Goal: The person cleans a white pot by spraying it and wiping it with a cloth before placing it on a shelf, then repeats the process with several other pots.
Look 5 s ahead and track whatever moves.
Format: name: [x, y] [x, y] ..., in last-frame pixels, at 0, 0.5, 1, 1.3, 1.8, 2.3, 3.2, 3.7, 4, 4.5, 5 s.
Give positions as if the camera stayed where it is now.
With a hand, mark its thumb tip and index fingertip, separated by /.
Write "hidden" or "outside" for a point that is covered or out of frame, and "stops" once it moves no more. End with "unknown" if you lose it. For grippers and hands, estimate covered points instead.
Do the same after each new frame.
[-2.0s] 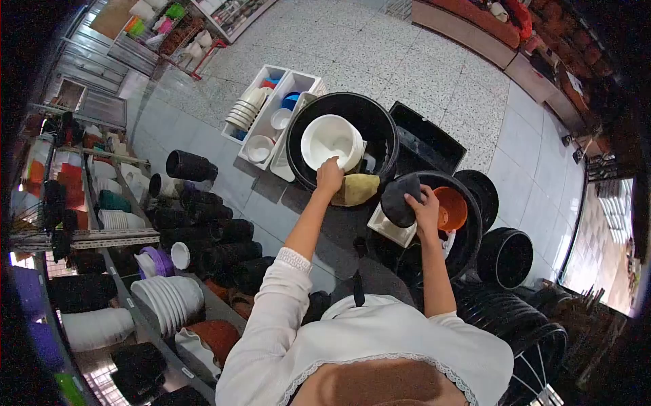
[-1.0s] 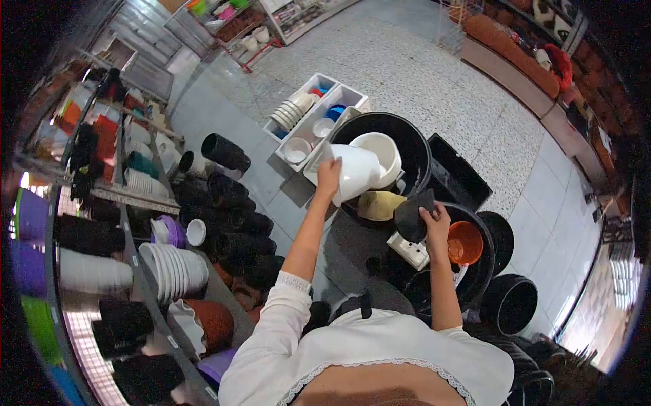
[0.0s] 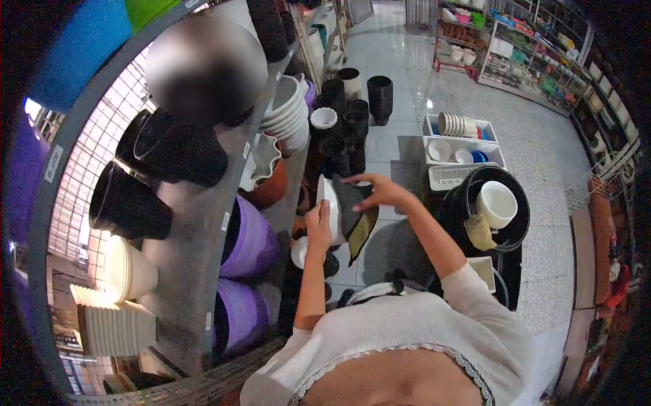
white plastic pot: [331, 209] [324, 209] [367, 219] [398, 226] [438, 234] [472, 245] [444, 237] [346, 173] [308, 181] [313, 188] [318, 223]
dark grey and olive cloth: [356, 211] [355, 214] [397, 222] [477, 218] [483, 230] stops
white spray bottle with pink nozzle: [477, 326] [477, 326] [477, 326] [477, 326] [477, 326] [467, 331] [488, 307] [395, 258] [378, 264] [374, 278] [373, 297]
left hand: [324, 198]/[326, 212] [315, 206]/[320, 213] [349, 206]/[353, 215] [381, 208]/[385, 209] [436, 214]/[434, 215] [473, 225]/[470, 227] [438, 210]/[439, 218] [309, 171]/[321, 164] [275, 184]/[285, 177] [275, 198]/[286, 191] [285, 209]/[295, 211]
right hand: [360, 212]/[344, 182] [358, 223]/[350, 188] [414, 219]/[418, 203] [486, 219]/[495, 211] [483, 293]/[484, 295] [469, 321]/[485, 332] [489, 298]/[503, 287] [384, 251]/[385, 247] [365, 257]/[366, 251] [361, 269]/[363, 267] [361, 287]/[362, 286]

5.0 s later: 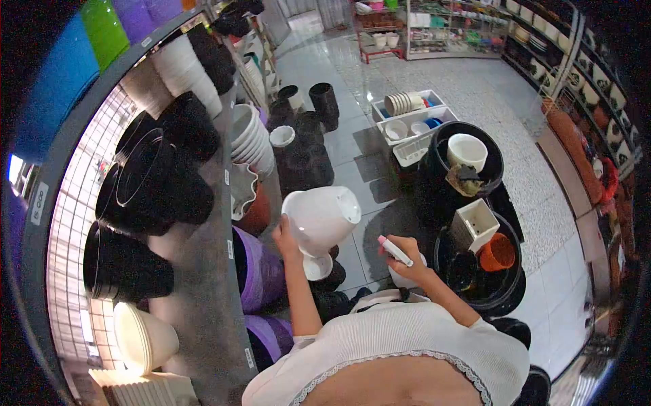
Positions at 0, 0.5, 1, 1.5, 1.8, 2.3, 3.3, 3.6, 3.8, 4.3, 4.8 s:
white plastic pot: [320, 218] [339, 226] [371, 259] [408, 242] [397, 213] [399, 175] [380, 172] [387, 183] [382, 195] [373, 204] [327, 203]
dark grey and olive cloth: [465, 179] [465, 179] [465, 179] [465, 179] [465, 179] [460, 174] [379, 169] [397, 185] [387, 200] [389, 206] [343, 200]
white spray bottle with pink nozzle: [402, 262] [448, 271] [528, 238] [494, 215] [478, 213] stops
left hand: [285, 215]/[294, 215] [312, 237]/[324, 231] [347, 255]/[350, 248] [386, 241]/[385, 234] [374, 212]/[375, 206] [368, 165]/[374, 168] [357, 163]/[366, 171] [373, 173]/[373, 187] [371, 183]/[373, 193] [354, 197]/[359, 204] [316, 198]/[323, 202]
right hand: [387, 256]/[388, 254] [453, 261]/[459, 249] [532, 219]/[537, 211] [491, 202]/[500, 190] [493, 183]/[501, 171] [466, 155]/[465, 154] [393, 187]/[376, 163] [405, 179]/[393, 158] [400, 205]/[385, 179] [403, 216]/[397, 196] [344, 207]/[337, 186]

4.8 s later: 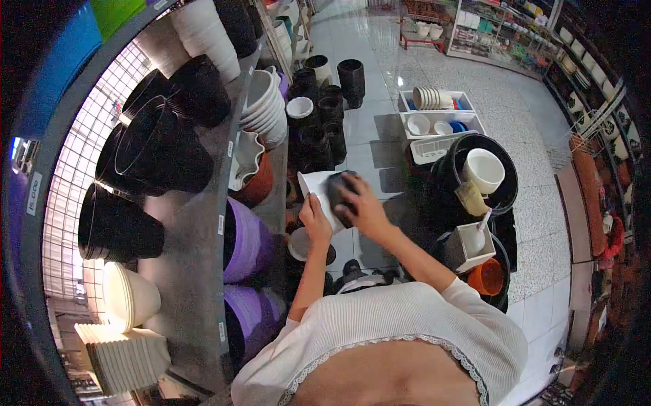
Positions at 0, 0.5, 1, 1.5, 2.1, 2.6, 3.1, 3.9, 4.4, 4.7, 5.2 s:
white plastic pot: [323, 200] [301, 202] [324, 197] [312, 209] [303, 191] [310, 196] [331, 234] [322, 212] [327, 214] [312, 192] [304, 197]
dark grey and olive cloth: [343, 197] [322, 197] [350, 195] [326, 195] [335, 181] [325, 174] [331, 208] [344, 186] [332, 181] [324, 191] [321, 183]
left hand: [313, 194]/[320, 197] [302, 204]/[307, 204] [324, 207]/[324, 204] [285, 189]/[312, 184] [299, 202]/[308, 196] [322, 209]/[322, 215] [294, 203]/[317, 204] [308, 210]/[312, 208] [300, 209]/[312, 199] [301, 208]/[309, 193] [309, 199]/[314, 197]
right hand: [340, 208]/[337, 186] [305, 200]/[303, 186] [335, 175]/[335, 174] [326, 209]/[317, 197] [318, 196]/[304, 180] [324, 173]/[316, 165] [327, 205]/[323, 205] [342, 161]/[340, 158] [307, 194]/[301, 184] [324, 201]/[311, 181] [316, 193]/[306, 178]

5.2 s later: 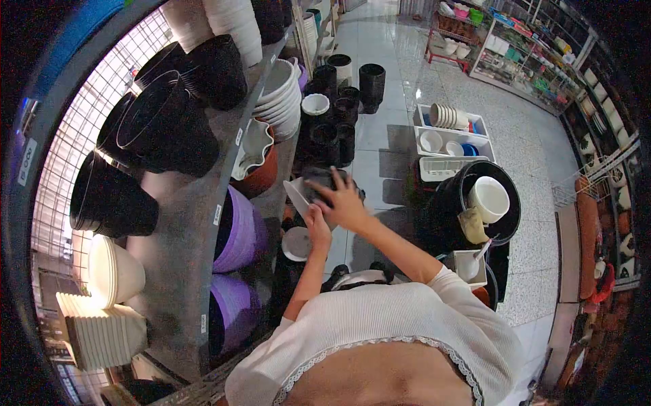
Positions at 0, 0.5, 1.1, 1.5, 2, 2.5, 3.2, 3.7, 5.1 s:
white plastic pot: [308, 200] [322, 211] [301, 197] [299, 198] [325, 219] [304, 182] [336, 200] [324, 184] [398, 215]
dark grey and olive cloth: [328, 189] [346, 201] [318, 196] [323, 189] [324, 183] [317, 175] [347, 173] [356, 200] [429, 210]
left hand: [314, 204]/[318, 202] [322, 212]/[324, 211] [286, 198]/[299, 191] [298, 195]/[308, 190] [298, 187]/[317, 187] [283, 185]/[297, 181] [322, 205]/[320, 201] [294, 187]/[302, 180] [382, 194]/[379, 206]
right hand: [322, 199]/[313, 182] [337, 187]/[335, 179] [314, 214]/[305, 200] [306, 206]/[298, 193] [327, 191]/[322, 183] [310, 202]/[296, 184] [341, 168]/[331, 168] [365, 178]/[348, 178] [440, 209]/[436, 204]

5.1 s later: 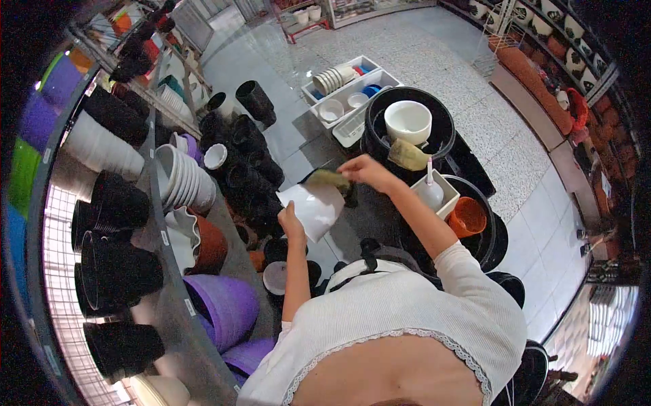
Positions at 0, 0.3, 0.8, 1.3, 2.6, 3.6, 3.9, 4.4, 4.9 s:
white plastic pot: [313, 208] [319, 213] [309, 215] [268, 295] [156, 400] stops
dark grey and olive cloth: [334, 185] [383, 143] [409, 138] [409, 138] [409, 138] [409, 138] [412, 127] [404, 125] [426, 97]
left hand: [291, 200]/[296, 212] [299, 204]/[306, 208] [275, 215]/[293, 217] [273, 316]/[262, 314] [208, 389]/[203, 389] [317, 185]/[312, 176] [350, 162]/[347, 167] [354, 120]/[354, 119] [396, 129]/[394, 127]
right hand: [344, 176]/[339, 174] [401, 108]/[395, 105] [334, 154]/[334, 144] [247, 270]/[229, 275] [157, 400]/[149, 401] [374, 167]/[374, 151] [400, 151]/[409, 140] [415, 134]/[420, 134] [451, 107]/[453, 109]

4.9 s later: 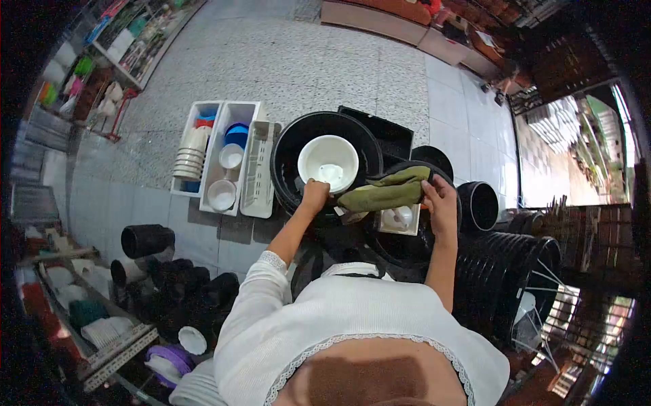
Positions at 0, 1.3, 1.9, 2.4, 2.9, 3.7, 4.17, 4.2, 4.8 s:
white plastic pot: [328, 164] [320, 318] [343, 385] [355, 390] [364, 389] [388, 391] [380, 379] [379, 378] [338, 386]
dark grey and olive cloth: [392, 190] [360, 343] [366, 397] [370, 397] [377, 387] [374, 375] [359, 374] [354, 381] [366, 405]
left hand: [330, 194]/[325, 193] [313, 344]/[316, 328] [341, 399]/[342, 388] outside/[347, 399] [354, 405]/[356, 396] outside/[385, 400] [380, 396]/[378, 391] [376, 396]/[374, 391] [329, 401]/[327, 393]
right hand: [424, 182]/[423, 177] [355, 328]/[335, 339] [357, 386]/[324, 388] [369, 384]/[347, 401] [375, 373]/[342, 380] [356, 374]/[339, 369] [348, 376]/[331, 364] [350, 376]/[332, 364] [361, 387]/[352, 403]

